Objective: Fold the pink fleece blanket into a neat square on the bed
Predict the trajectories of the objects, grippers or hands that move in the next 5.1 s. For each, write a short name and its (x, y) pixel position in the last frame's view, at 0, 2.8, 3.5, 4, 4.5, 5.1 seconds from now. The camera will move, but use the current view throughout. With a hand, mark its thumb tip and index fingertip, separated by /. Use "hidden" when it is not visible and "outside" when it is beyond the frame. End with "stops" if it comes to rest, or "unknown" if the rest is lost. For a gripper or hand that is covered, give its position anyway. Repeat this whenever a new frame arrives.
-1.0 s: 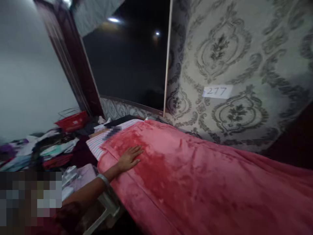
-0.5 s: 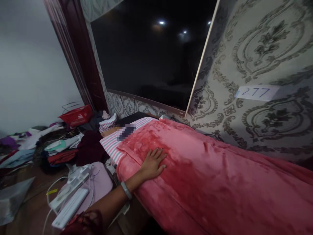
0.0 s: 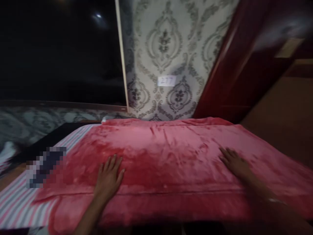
pink fleece blanket: (169, 157) hidden (187, 154) (185, 154) (183, 154) (189, 155)

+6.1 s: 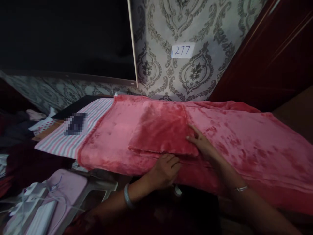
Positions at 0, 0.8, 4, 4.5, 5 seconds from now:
pink fleece blanket: (198, 133) (199, 133) (166, 128) (161, 129) (158, 128)
left hand: (176, 169)/(183, 167) (146, 156)/(143, 158) unknown
right hand: (185, 136)/(187, 123) (189, 143)/(187, 133) (134, 93)/(134, 93) (128, 99)/(127, 99) (125, 103)/(125, 105)

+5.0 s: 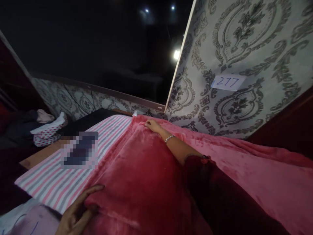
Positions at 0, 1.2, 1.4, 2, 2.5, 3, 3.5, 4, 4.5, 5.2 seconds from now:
pink fleece blanket: (196, 178) hidden hidden (206, 188) (213, 187) stops

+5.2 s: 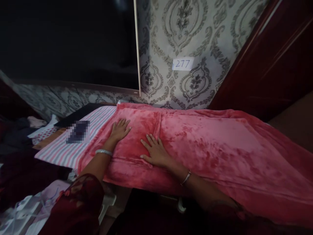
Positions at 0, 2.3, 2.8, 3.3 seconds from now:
pink fleece blanket: (171, 140) (171, 140) (180, 134) (182, 136)
right hand: (139, 158)/(141, 140) (256, 144)/(260, 139) (288, 157)/(290, 164) (293, 165)/(296, 166)

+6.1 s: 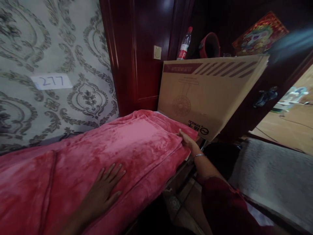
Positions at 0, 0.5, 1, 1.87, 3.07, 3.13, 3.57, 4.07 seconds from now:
pink fleece blanket: (87, 173) (83, 176) (80, 181) (73, 185) (68, 193) (65, 195) (57, 201) (54, 204)
left hand: (119, 190)/(126, 171) (121, 192)/(126, 172) (121, 194)/(124, 171) (95, 166)/(94, 158) (106, 142)/(102, 132) (103, 142)/(100, 132) (81, 155)/(79, 146) (70, 152)/(69, 151)
right hand: (175, 131)/(173, 138) (172, 138)/(174, 140) (170, 141)/(172, 141) (166, 134)/(165, 128) (125, 185)/(109, 184) (122, 186)/(105, 186) (87, 222)/(68, 221) outside

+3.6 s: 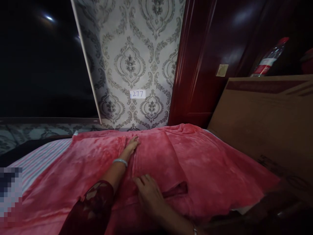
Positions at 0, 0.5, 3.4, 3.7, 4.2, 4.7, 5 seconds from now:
left hand: (141, 143)/(141, 136) (136, 138)/(135, 137) (135, 163)/(128, 151) (130, 173)/(129, 155) (129, 182)/(133, 162) (139, 193)/(144, 177) (138, 203)/(140, 182)
right hand: (141, 191)/(132, 182) (131, 193)/(125, 189) (187, 197)/(181, 175) (187, 195)/(179, 176) (186, 193)/(177, 177) (186, 193)/(177, 179) (168, 158)/(167, 146)

